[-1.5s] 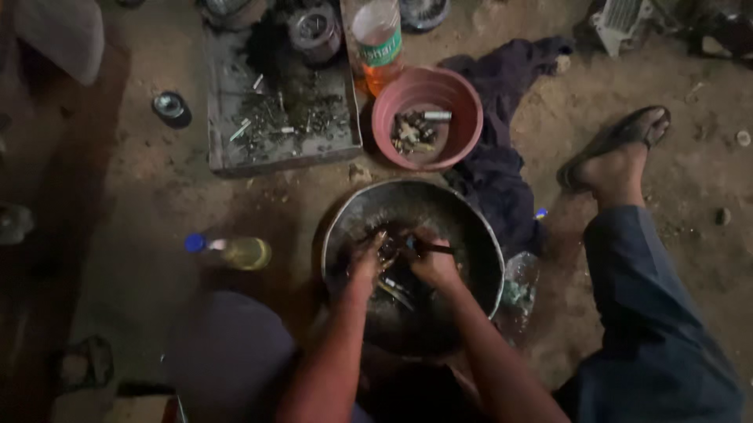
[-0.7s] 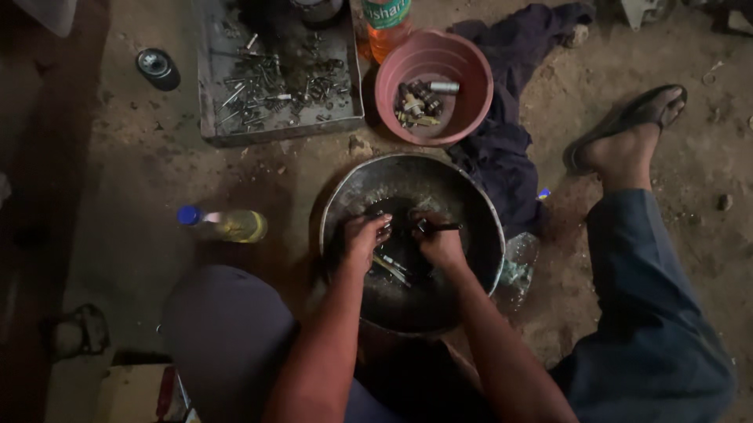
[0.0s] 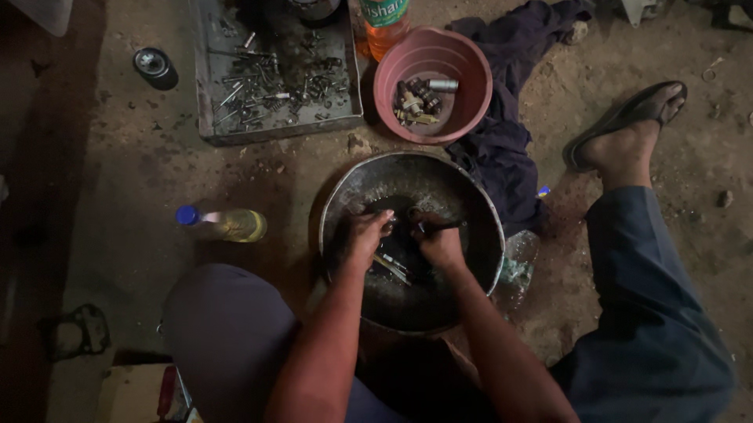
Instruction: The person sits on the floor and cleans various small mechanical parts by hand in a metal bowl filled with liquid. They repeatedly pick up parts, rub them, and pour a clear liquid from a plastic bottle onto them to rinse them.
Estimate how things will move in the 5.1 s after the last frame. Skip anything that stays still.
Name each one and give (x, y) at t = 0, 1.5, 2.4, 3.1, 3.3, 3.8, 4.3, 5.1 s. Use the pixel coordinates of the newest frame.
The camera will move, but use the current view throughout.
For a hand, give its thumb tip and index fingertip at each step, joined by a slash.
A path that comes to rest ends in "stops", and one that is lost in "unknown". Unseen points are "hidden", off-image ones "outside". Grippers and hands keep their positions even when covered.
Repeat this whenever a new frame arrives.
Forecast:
black-handled brush: (437, 227) (434, 228) (426, 237) (434, 214) (440, 222) (421, 232) (437, 221) (420, 218)
left hand: (391, 213)/(392, 215) (380, 198)/(383, 200) (385, 207)/(384, 205) (385, 206)/(379, 202) (382, 203)/(375, 203) (384, 207)/(380, 206) (386, 209)/(388, 215) (382, 211)/(384, 218)
right hand: (415, 235)/(417, 218) (417, 235)/(417, 219) (408, 258)/(412, 238) (404, 217)/(406, 201) (409, 219)/(411, 203) (410, 236)/(413, 219) (401, 227)/(407, 212) (401, 222)/(405, 204)

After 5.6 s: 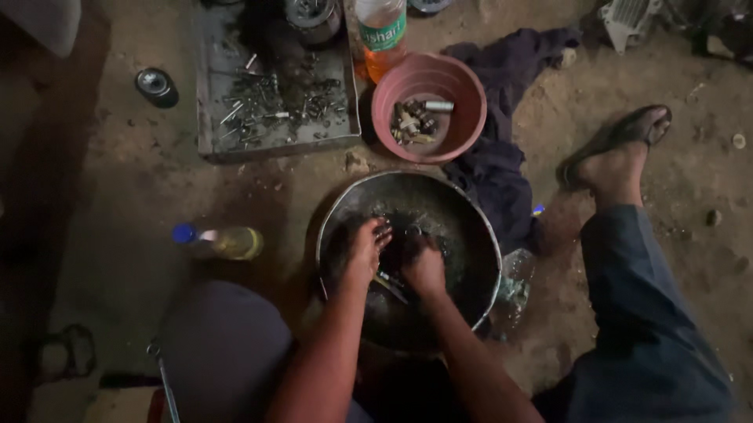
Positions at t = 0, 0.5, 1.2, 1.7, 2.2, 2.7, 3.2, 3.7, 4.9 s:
black-handled brush: (415, 240) (440, 228) (433, 233) (426, 246) (426, 214) (428, 240) (453, 225) (427, 248) (435, 235)
left hand: (378, 215)/(384, 215) (381, 216)/(372, 212) (381, 218)/(372, 211) (381, 218)/(381, 220) (385, 210)/(383, 207) (386, 228)/(384, 223) (394, 210)/(380, 213) (379, 215)/(382, 218) (389, 218)/(393, 215)
right hand: (408, 250)/(410, 237) (408, 227)/(410, 213) (399, 239)/(400, 221) (408, 249)/(407, 234) (414, 225)/(405, 204) (416, 247)/(411, 232) (408, 225)/(411, 207) (411, 267)/(405, 255) (415, 241)/(410, 219)

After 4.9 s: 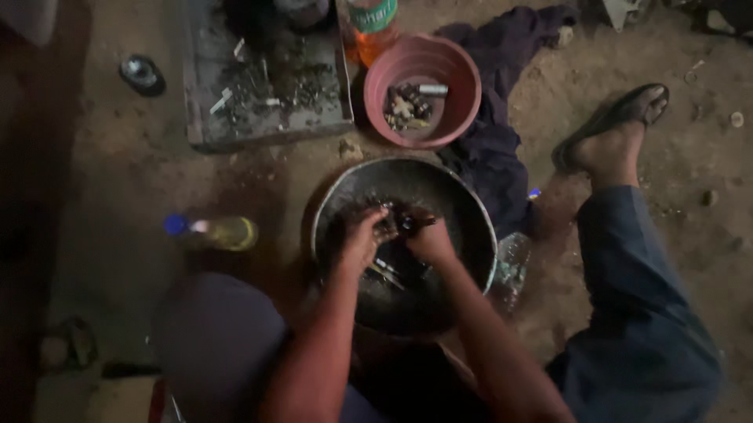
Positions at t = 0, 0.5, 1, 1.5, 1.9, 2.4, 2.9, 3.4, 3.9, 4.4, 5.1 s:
small metal gear: (386, 220) (382, 222) (384, 224) (369, 221) (373, 209) (386, 213) (379, 212) (395, 203) (394, 204) (388, 199) (388, 199)
black-handled brush: (420, 222) (440, 219) (426, 220) (408, 218) (428, 258) stops
thin yellow-handled blade: (386, 275) (386, 275) (386, 275) (386, 275) (393, 257) (401, 235) (462, 203) (465, 205) (444, 206) (455, 212) (475, 207)
left hand: (383, 211)/(387, 209) (381, 206)/(386, 218) (389, 212)/(389, 218) (372, 205)/(367, 205) (377, 197)/(375, 198) (376, 221)/(376, 196) (371, 200)/(369, 189) (390, 202)/(379, 183) (413, 218)/(401, 200) (398, 211)/(392, 191) (395, 212)/(390, 191)
right hand: (410, 233)/(404, 212) (400, 222)/(400, 207) (406, 221)/(414, 210) (410, 247)/(422, 222) (388, 280)/(390, 282) (398, 256)/(397, 244) (439, 190)/(433, 185) (419, 195)/(425, 189) (412, 201)/(414, 196) (422, 204)/(419, 204) (431, 200)/(433, 194)

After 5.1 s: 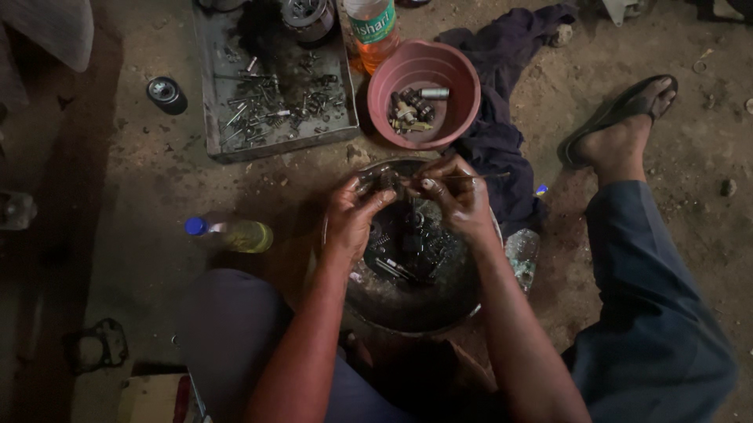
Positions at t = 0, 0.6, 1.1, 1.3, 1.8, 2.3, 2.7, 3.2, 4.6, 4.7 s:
small metal gear: (386, 182) (389, 186) (386, 191) (385, 188) (385, 190) (376, 192) (369, 216) (380, 213) (382, 224) (381, 224)
black-handled brush: (413, 223) (413, 223) (413, 223) (413, 223) (413, 223) (413, 223) (413, 223) (413, 208) (434, 215) (435, 210)
thin yellow-handled blade: (459, 177) (456, 176) (443, 188) (443, 187) (440, 188) (458, 167) (406, 268) stops
left hand: (392, 194)/(388, 174) (396, 199)/(389, 178) (377, 191)/(375, 176) (375, 189)/(374, 175) (380, 191)/(378, 173) (379, 185)/(375, 172) (366, 189)/(366, 195) (378, 202)/(381, 200) (377, 216)/(381, 214) (373, 214)/(376, 212)
right hand: (426, 181)/(429, 176) (423, 180)/(423, 174) (411, 183)/(407, 183) (416, 183)/(411, 181) (407, 190)/(407, 190) (425, 173)/(430, 172) (402, 250)/(411, 240) (409, 240)/(430, 220) (400, 224)/(400, 209) (401, 231)/(400, 217)

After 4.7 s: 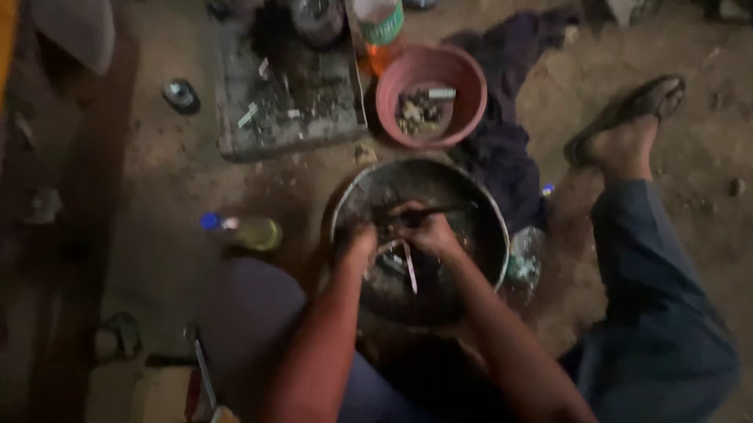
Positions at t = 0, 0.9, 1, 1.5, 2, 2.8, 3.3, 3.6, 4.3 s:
small metal gear: (380, 230) (364, 217) (362, 216) (374, 222) (391, 209) (392, 200) (393, 202) (398, 210) (400, 210)
black-handled brush: (428, 213) (399, 217) (399, 217) (399, 217) (399, 217) (399, 217) (399, 217) hidden hidden
clear plastic bottle with green cap and worn label: (524, 262) (524, 262) (508, 259) (546, 244) (516, 253) (558, 263) (636, 259) (634, 255) (609, 258)
left hand: (372, 220)/(375, 219) (368, 208)/(369, 210) (368, 207)/(369, 210) (376, 210)/(379, 213) (398, 197)/(401, 198) (402, 200)/(404, 203) (404, 215)/(379, 193) (411, 215)/(390, 195) (414, 215)/(393, 200)
right hand: (398, 235)/(397, 222) (511, 267)/(517, 271) (505, 272)/(508, 277) (568, 213)/(548, 213) (456, 226)/(477, 203) (472, 220)/(491, 199) (495, 212)/(511, 191) (492, 216)/(518, 186) (492, 220)/(520, 189)

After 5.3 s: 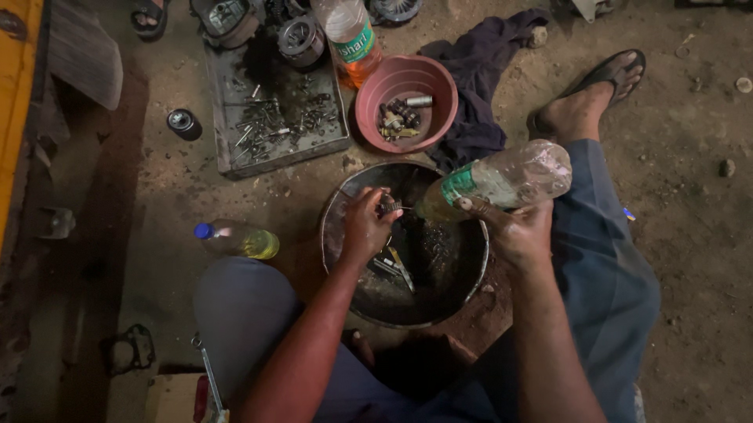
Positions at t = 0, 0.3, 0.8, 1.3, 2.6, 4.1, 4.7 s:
clear plastic bottle with green cap and worn label: (497, 181) (495, 181) (505, 181) (493, 182) (504, 182) (520, 177) (517, 178)
left hand: (400, 213)/(389, 195) (406, 212)/(388, 205) (418, 220)/(394, 209) (413, 218)/(408, 190) (385, 199)/(397, 187) (373, 183)/(386, 188) (391, 192)/(393, 189)
right hand: (468, 200)/(488, 170) (464, 201)/(487, 171) (479, 201)/(499, 170) (464, 201)/(486, 172) (472, 200)/(499, 167) (499, 186)/(516, 169) (501, 184)/(515, 170)

